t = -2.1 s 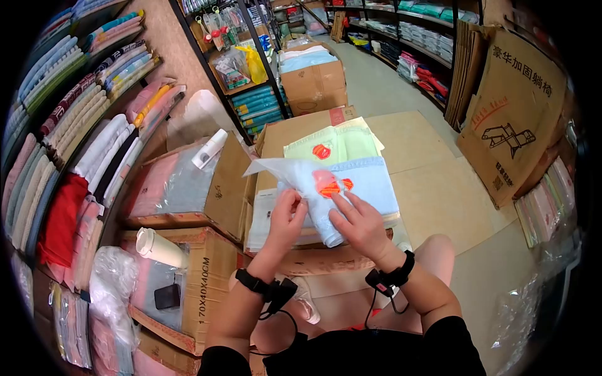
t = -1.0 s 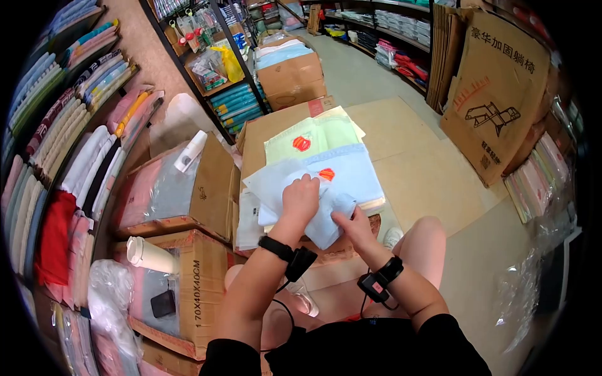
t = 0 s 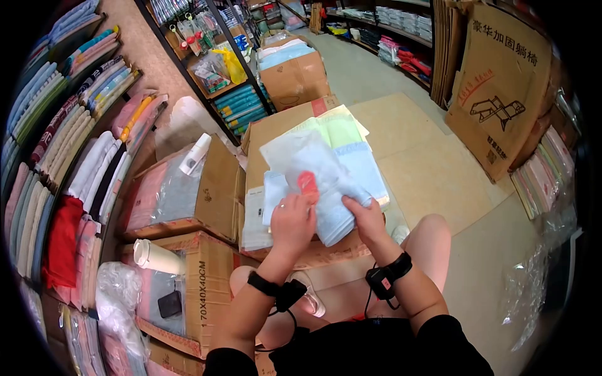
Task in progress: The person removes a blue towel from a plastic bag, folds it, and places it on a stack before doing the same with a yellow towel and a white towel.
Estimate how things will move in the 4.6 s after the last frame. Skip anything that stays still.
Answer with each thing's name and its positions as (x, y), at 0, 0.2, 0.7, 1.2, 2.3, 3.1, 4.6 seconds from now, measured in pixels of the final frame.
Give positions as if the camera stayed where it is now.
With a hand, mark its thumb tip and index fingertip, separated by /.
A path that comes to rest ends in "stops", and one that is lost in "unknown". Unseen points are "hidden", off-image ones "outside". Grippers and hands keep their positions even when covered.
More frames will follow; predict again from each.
light blue towel with red label: (327, 195) (330, 190) (336, 191) (320, 202) (326, 195) (338, 188) (326, 189)
frosted plastic bag: (310, 174) (313, 170) (317, 186) (296, 172) (315, 187) (328, 183) (322, 181)
left hand: (316, 205)/(313, 201) (307, 211)/(298, 207) (329, 226)/(325, 228) (320, 187)/(315, 178) (306, 210)/(313, 214) (325, 226)/(324, 227) (318, 216)/(314, 217)
right hand: (343, 197)/(341, 185) (356, 189)/(353, 175) (359, 188)/(357, 176) (335, 216)/(331, 190) (338, 211)/(340, 192) (349, 203)/(353, 186) (338, 202)/(340, 188)

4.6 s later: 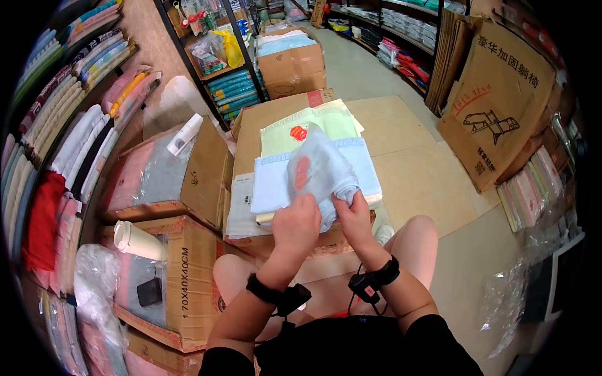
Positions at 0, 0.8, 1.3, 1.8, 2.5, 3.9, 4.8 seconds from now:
light blue towel with red label: (323, 180) (331, 173) (329, 180) (315, 194) (306, 208) (314, 243) (307, 266)
frosted plastic bag: (320, 172) (327, 167) (324, 177) (308, 194) (303, 207) (313, 235) (306, 260)
left hand: (314, 207)/(310, 208) (318, 208)/(313, 206) (337, 228)/(334, 230) (293, 209)/(287, 205) (267, 205)/(267, 192) (275, 201)/(284, 202) (272, 220)/(274, 215)
right hand: (335, 195)/(336, 181) (349, 182)/(352, 168) (337, 181)/(342, 165) (348, 171)/(338, 171) (350, 171)/(348, 179) (345, 201)/(347, 187) (338, 222)/(335, 226)

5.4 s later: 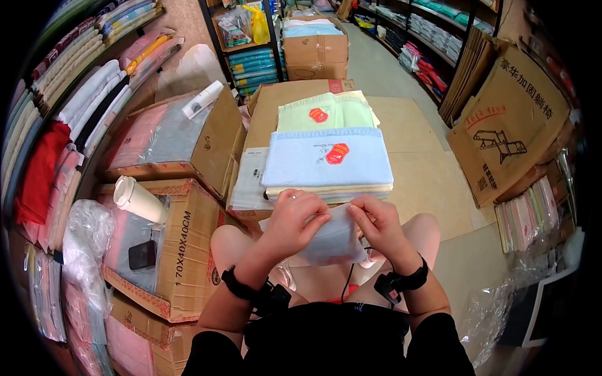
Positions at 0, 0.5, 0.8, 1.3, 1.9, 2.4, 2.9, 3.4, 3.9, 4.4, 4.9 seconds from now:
light blue towel with red label: (331, 240) (340, 242) (342, 243) (347, 240) (346, 242) (351, 243) (354, 243) (357, 244) (346, 216) (329, 186) (306, 167)
frosted plastic bag: (331, 237) (340, 239) (342, 241) (347, 237) (346, 239) (351, 240) (354, 240) (355, 240) (347, 209) (329, 180) (305, 165)
left hand: (326, 216)/(324, 214) (336, 218)/(332, 216) (335, 220)/(334, 218) (328, 218)/(328, 216) (327, 221)/(325, 220) (337, 225)/(335, 225) (325, 224)/(325, 224) (297, 224)/(298, 221) (325, 216)/(326, 206) (319, 220)/(323, 212) (308, 197)/(310, 188)
right hand: (349, 208)/(350, 209) (349, 211)/(352, 212) (347, 218)/(350, 215) (361, 210)/(362, 208) (363, 216)/(365, 213) (357, 220)/(362, 218) (365, 220)/(367, 218) (387, 218)/(387, 216) (405, 157)/(389, 158) (350, 191)/(350, 179) (346, 189)/(345, 169)

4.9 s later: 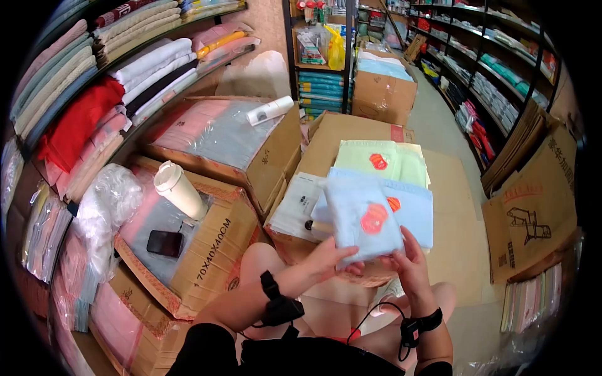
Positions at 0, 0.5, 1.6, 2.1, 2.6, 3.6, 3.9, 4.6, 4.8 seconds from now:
light blue towel with red label: (363, 216) (245, 71) hidden hidden hidden hidden hidden hidden hidden
frosted plastic bag: (362, 213) (244, 71) hidden hidden hidden hidden hidden hidden hidden
light blue towel with red label: (404, 207) (404, 207) (393, 203) (417, 165) (381, 214) (392, 205) (387, 203) stops
left hand: (357, 246)/(359, 236) (294, 121)/(294, 115) (362, 208)/(357, 201) (361, 220)/(372, 222) (332, 204)/(332, 202) (382, 239)/(393, 216) (381, 240)/(385, 220) (378, 247)/(383, 214) (383, 246)/(386, 213)
right hand: (394, 247)/(397, 227) (401, 159)/(395, 144) (376, 224)/(390, 201) (459, 168)/(454, 155) (425, 227)/(428, 222) (417, 227)/(425, 209) (398, 233)/(393, 215) (398, 244)/(396, 218) (401, 240)/(395, 224)

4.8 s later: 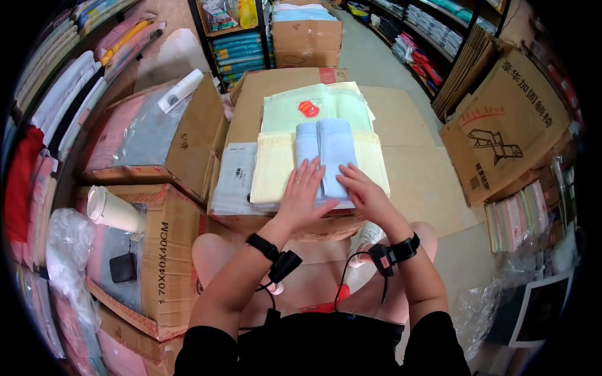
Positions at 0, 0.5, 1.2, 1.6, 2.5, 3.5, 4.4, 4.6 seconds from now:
light blue towel with red label: (325, 157) (326, 158) (331, 163) (355, 150) (358, 141) (351, 152) (345, 154) (345, 154)
left hand: (333, 201)/(326, 164) (331, 181)/(313, 157) (335, 182)/(319, 160) (330, 192)/(317, 172) (325, 138)/(316, 116) (323, 147)/(311, 147) (241, 211)/(242, 208) (235, 198)/(235, 198)
right hand: (353, 190)/(341, 174) (342, 164)/(353, 145) (346, 167)/(344, 153) (359, 168)/(365, 150) (390, 143)/(395, 128) (377, 143)/(391, 130) (374, 154)/(381, 137) (381, 158)/(386, 143)

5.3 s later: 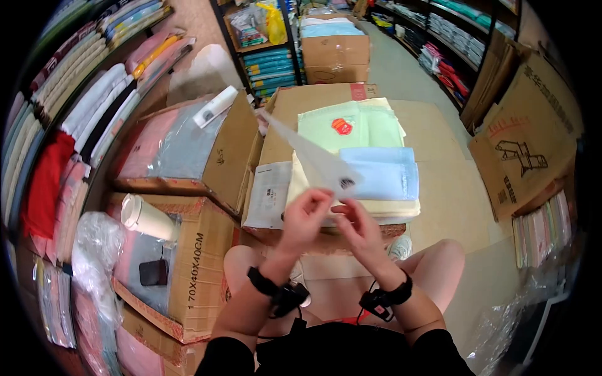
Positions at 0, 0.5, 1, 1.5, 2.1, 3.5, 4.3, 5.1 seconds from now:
light blue towel with red label: (379, 173) (379, 173) (379, 173) (379, 173) (379, 173) (377, 178) (413, 201) (379, 202)
frosted plastic bag: (317, 160) (329, 191) (330, 196) (327, 204) (324, 202) (293, 207) (325, 174) (329, 182)
left hand: (328, 199)/(328, 198) (329, 219)/(329, 220) (328, 212)/(330, 208) (351, 250)/(361, 243) (333, 244)/(341, 236) (307, 219)/(307, 217) (343, 177)/(344, 172) (361, 210)/(361, 206)
right hand: (341, 214)/(340, 204) (342, 223)/(340, 227) (342, 233)/(348, 224) (323, 237)/(317, 219) (319, 245)/(311, 233) (367, 198)/(362, 163) (424, 209)/(410, 178) (379, 223)/(380, 190)

